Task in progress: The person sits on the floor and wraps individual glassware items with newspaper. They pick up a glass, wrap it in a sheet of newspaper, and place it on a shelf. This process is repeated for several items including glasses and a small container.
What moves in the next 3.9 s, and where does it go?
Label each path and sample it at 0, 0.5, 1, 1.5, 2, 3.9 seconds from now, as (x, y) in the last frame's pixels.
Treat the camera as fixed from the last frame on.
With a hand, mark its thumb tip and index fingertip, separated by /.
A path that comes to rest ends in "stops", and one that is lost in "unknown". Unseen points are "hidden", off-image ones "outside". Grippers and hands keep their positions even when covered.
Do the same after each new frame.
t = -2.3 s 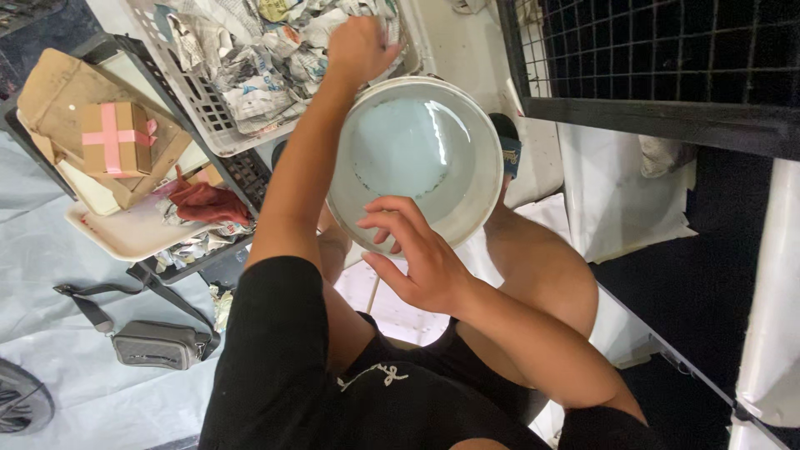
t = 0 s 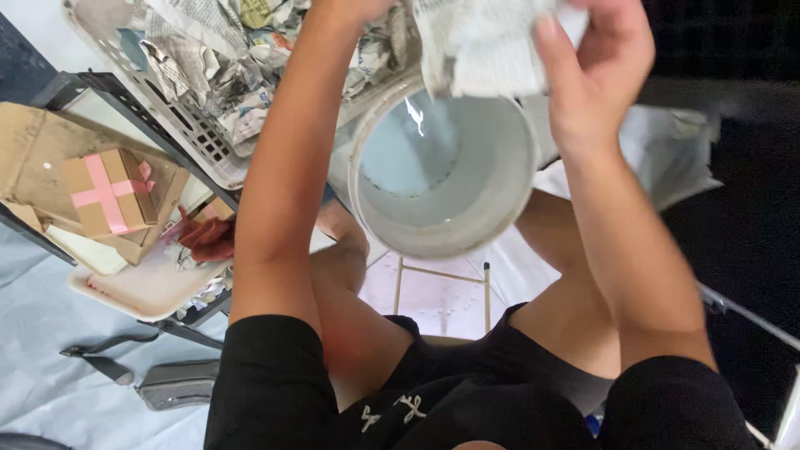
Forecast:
newspaper sheet: (488, 48) (553, 325) (562, 416) outside (505, 417) (525, 382)
right hand: (541, 21)/(572, 5) (547, 402)/(556, 386) (543, 411)/(573, 363) outside/(547, 433) (502, 412)/(496, 391) (634, 256)/(648, 264)

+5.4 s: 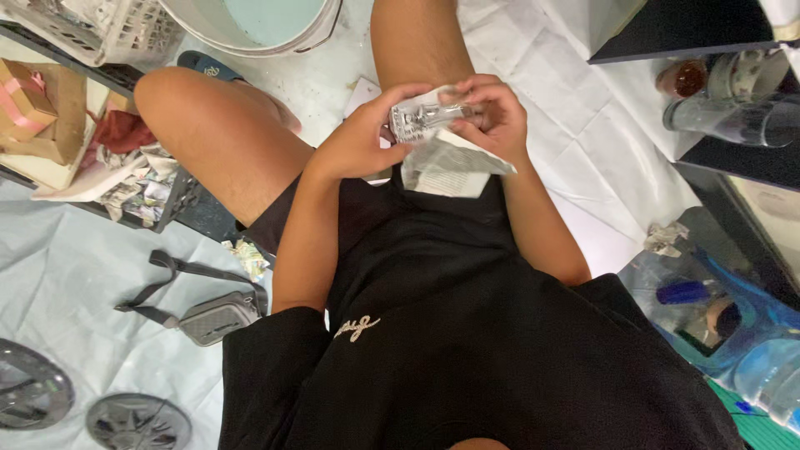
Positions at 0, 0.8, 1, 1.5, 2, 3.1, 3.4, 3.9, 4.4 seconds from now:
newspaper sheet: (450, 164) (439, 139) (449, 139) (448, 130) (448, 134) (423, 148) (427, 144) (430, 153) (427, 153)
small clear glass: (429, 117) (417, 112) hidden hidden hidden (433, 100) (431, 94) (434, 111) (431, 110)
left hand: (406, 142)/(422, 89) (417, 114)/(418, 95) (419, 117)/(419, 104) (413, 119)/(406, 99) (438, 162)/(443, 149) (423, 120)/(421, 78) (418, 115)/(416, 69) (416, 136)/(424, 95) (417, 118)/(424, 94)
right hand: (453, 119)/(468, 97) (435, 111)/(436, 93) (435, 114)/(437, 95) (434, 126)/(435, 101) (451, 103)/(442, 80) (446, 106)/(446, 79) (446, 98)/(476, 71) (436, 114)/(459, 85) (457, 122)/(452, 106)

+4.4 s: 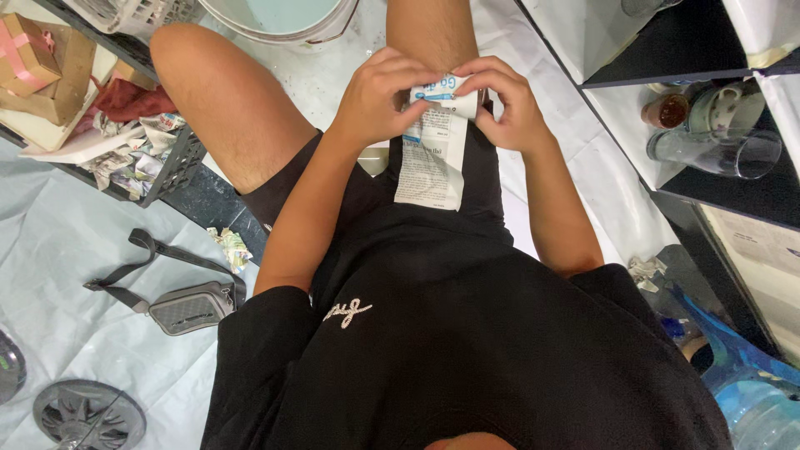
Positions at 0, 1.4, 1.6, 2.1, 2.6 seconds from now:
small clear glass: (444, 96) (449, 103) (446, 96) (450, 115) hidden
left hand: (428, 104)/(439, 79) (439, 113)/(441, 96) (440, 103)/(440, 81) (436, 131)/(439, 114) (429, 144)/(440, 124)
right hand: (468, 112)/(465, 94) (465, 112)/(464, 87) (470, 100)/(462, 88) (460, 128)/(468, 106) (450, 150)/(456, 143)

